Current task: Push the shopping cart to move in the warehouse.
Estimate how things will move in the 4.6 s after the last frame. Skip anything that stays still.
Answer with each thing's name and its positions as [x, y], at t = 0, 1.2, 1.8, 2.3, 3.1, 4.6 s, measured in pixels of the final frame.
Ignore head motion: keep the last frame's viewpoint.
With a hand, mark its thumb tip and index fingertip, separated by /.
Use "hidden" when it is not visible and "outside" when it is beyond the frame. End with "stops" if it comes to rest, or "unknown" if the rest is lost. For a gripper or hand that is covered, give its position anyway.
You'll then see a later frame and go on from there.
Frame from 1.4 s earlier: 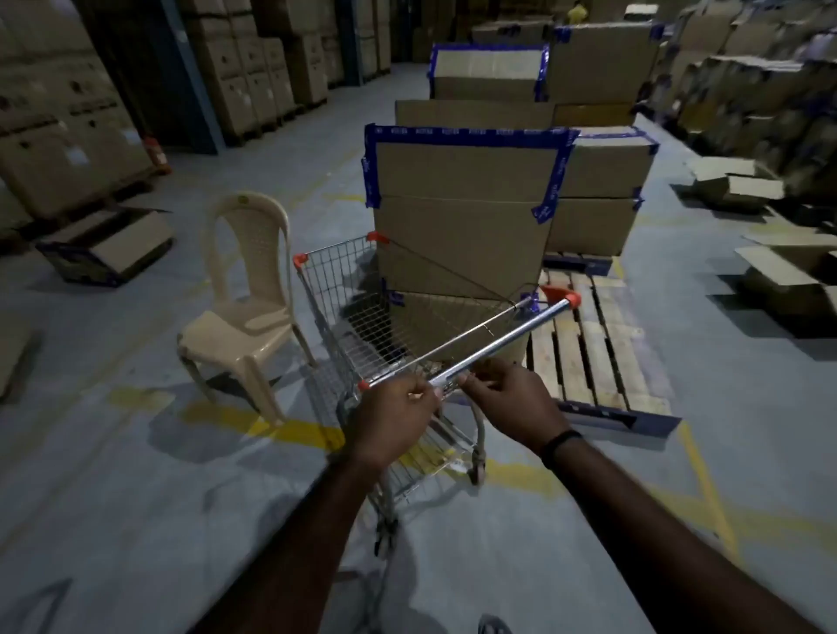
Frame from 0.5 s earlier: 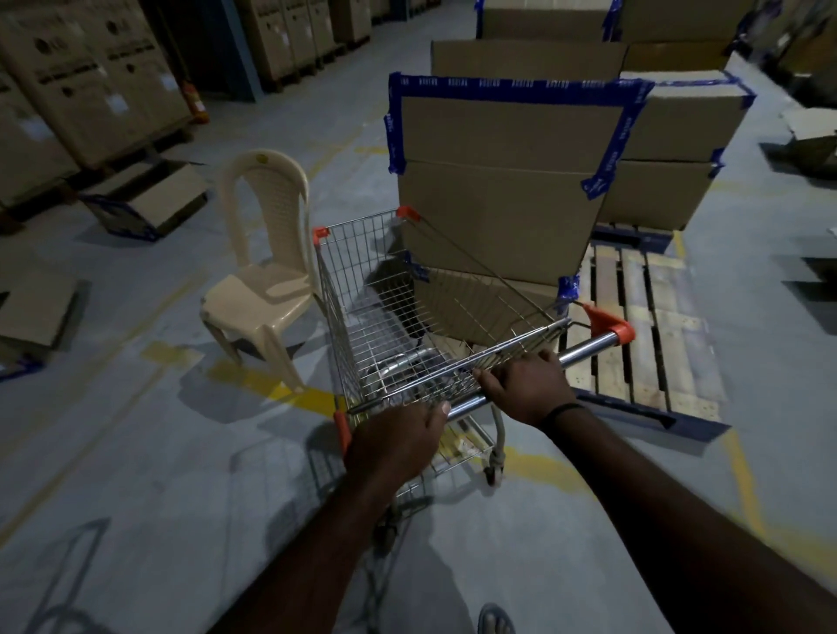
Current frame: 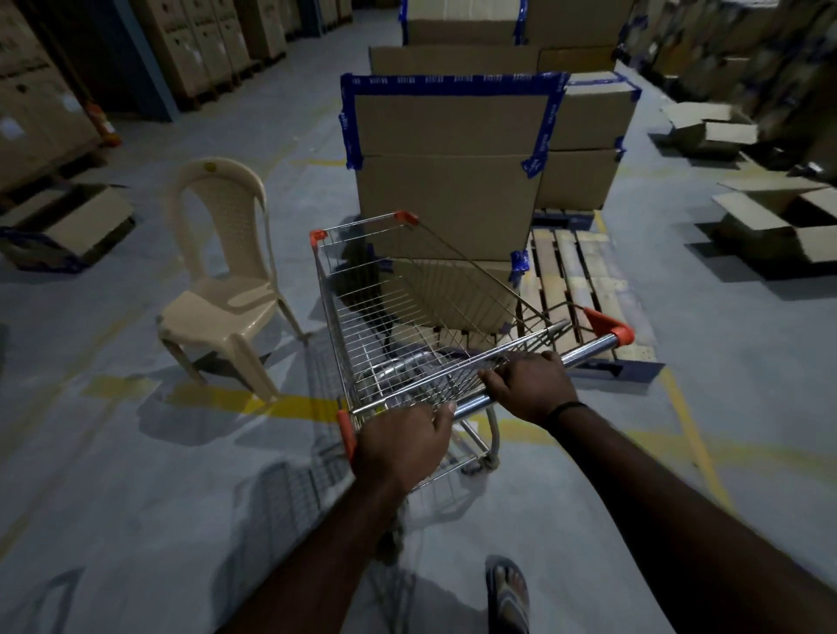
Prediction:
wire shopping cart with orange corners: [425, 337] [621, 478] [754, 555] outside outside hidden
left hand: [452, 400]/[426, 423] [522, 518]/[494, 519] [615, 561]/[557, 543] outside/[642, 608] outside unknown
right hand: [482, 364]/[501, 395] [629, 577]/[672, 627] outside outside outside unknown

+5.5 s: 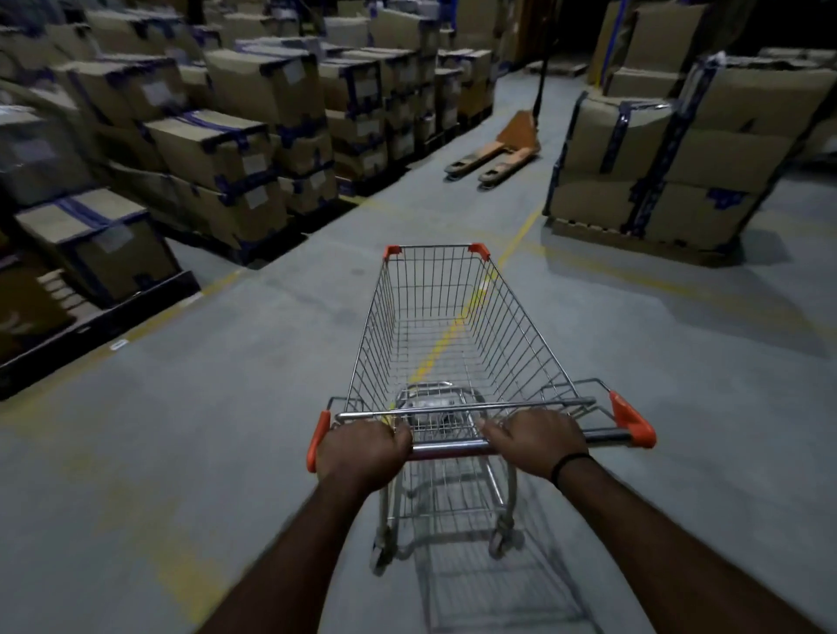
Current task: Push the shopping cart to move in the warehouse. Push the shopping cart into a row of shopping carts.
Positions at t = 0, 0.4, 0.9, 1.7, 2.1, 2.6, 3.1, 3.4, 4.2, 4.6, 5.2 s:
wire shopping cart with orange corners: [442, 359] [492, 295] [542, 228] [542, 164] [543, 147] [538, 129] [511, 119] [490, 111] [450, 98] [440, 93] [450, 86]
left hand: [404, 421]/[377, 451] [456, 334]/[432, 361] [509, 256]/[488, 282] [526, 182]/[511, 203] [528, 162]/[516, 183] [532, 145]/[523, 165] [510, 131]/[503, 149] [492, 121]/[484, 139] [456, 105]/[452, 123] [447, 98]/[446, 116] [441, 93]/[437, 96]
right hand: [478, 419]/[519, 445] [516, 334]/[552, 363] [557, 256]/[582, 278] [558, 184]/[580, 198] [558, 163]/[577, 172] [555, 143]/[572, 149] [529, 130]/[540, 138] [508, 121]/[522, 128] [467, 106]/[480, 108] [455, 101]/[464, 105] [441, 92]/[442, 97]

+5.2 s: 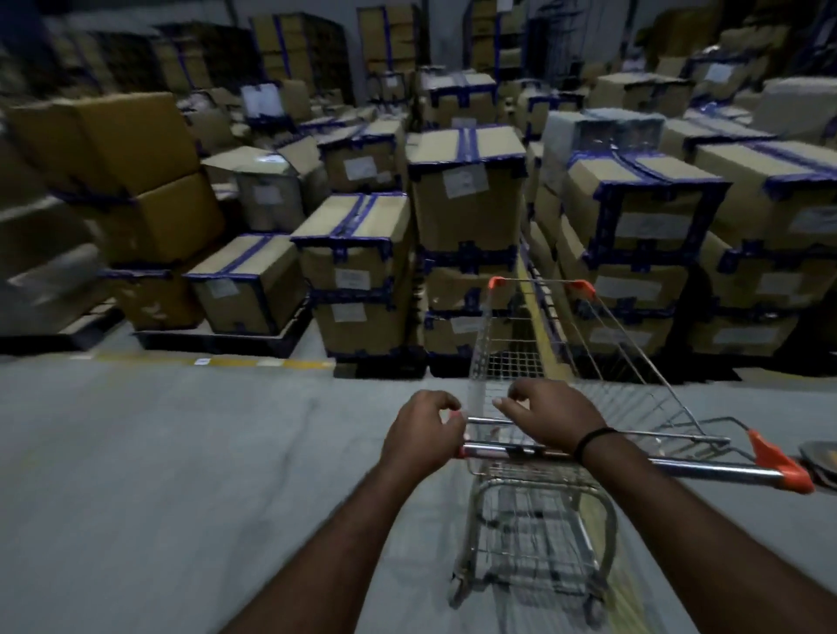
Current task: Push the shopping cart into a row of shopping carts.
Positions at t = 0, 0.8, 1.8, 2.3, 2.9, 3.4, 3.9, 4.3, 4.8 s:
left hand: [464, 411]/[459, 405] outside unknown
right hand: [495, 399]/[511, 408] outside unknown

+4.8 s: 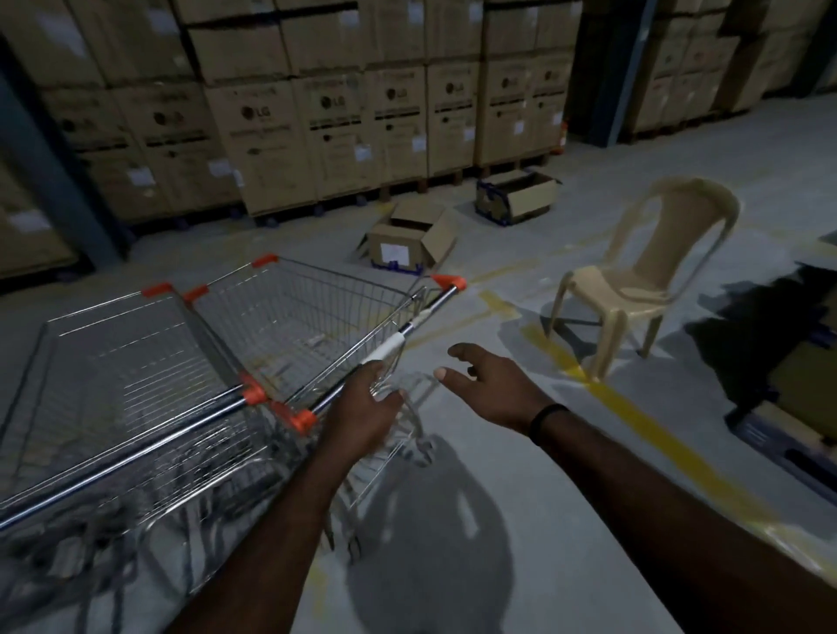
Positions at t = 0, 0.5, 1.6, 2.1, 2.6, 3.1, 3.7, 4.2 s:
wire shopping cart with white handle label: [327, 346] [328, 352] [332, 367] [365, 390] [388, 434] [414, 468] [436, 523] [453, 611]
left hand: [405, 390]/[384, 363] [390, 336]/[377, 363] [452, 335]/[434, 383] [533, 361]/[510, 416] [603, 428]/[553, 461] [663, 435]/[623, 473] [719, 425]/[685, 483] [773, 474]/[745, 560]
right hand: [438, 367]/[450, 345] [396, 309]/[403, 296] [469, 324]/[481, 320] [545, 353]/[562, 340] [650, 397]/[632, 380] [692, 397]/[661, 379] [724, 390]/[669, 372] [760, 436]/[691, 404]

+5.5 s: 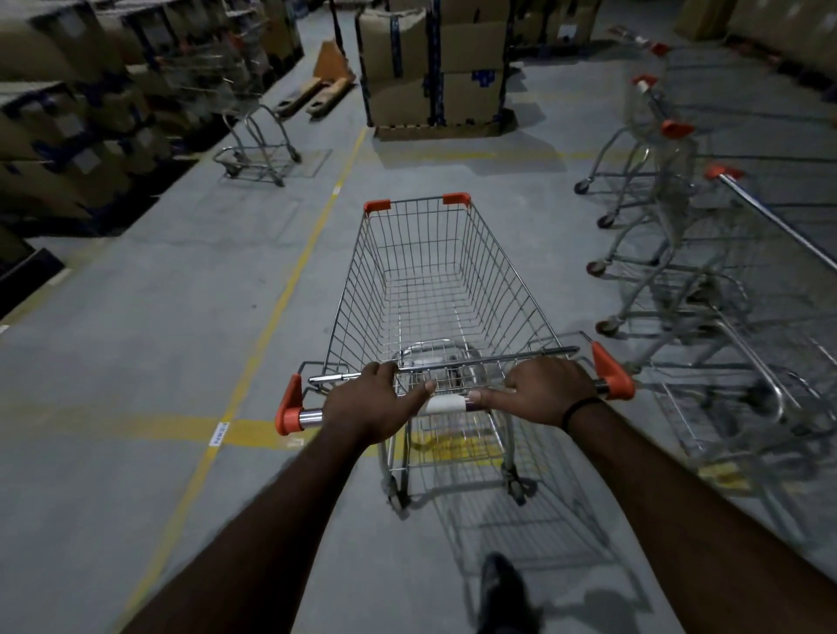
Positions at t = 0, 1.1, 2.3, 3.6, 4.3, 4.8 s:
wire shopping cart with white handle label: [432, 316] [351, 157] [307, 77] [244, 51] [220, 40] [191, 41]
left hand: [433, 382]/[395, 365] [348, 206]/[327, 216] [308, 116]/[294, 127] [253, 80]/[243, 92] [232, 64]/[222, 77] [206, 60]/[197, 73]
right hand: [470, 398]/[529, 402] [376, 202]/[408, 212] [326, 108]/[350, 117] [263, 66]/[286, 77] [244, 57]/[263, 65] [219, 57]/[236, 60]

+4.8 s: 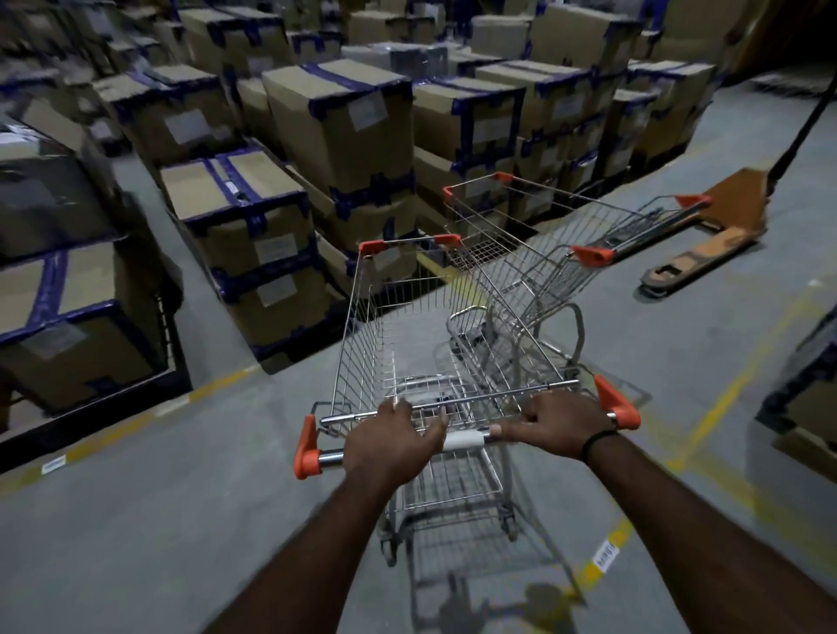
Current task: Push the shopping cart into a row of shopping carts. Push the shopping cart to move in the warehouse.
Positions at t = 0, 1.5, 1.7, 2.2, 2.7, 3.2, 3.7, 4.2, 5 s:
wire shopping cart with white handle label: [432, 356] [443, 266] [444, 266] [425, 319] hidden hidden hidden hidden hidden
left hand: [445, 415]/[406, 404] [422, 311]/[393, 325] [407, 311]/[380, 330] [245, 495]/[201, 516] unknown
right hand: [491, 427]/[546, 428] [462, 300]/[482, 308] [436, 302]/[457, 309] [274, 469]/[281, 451] unknown

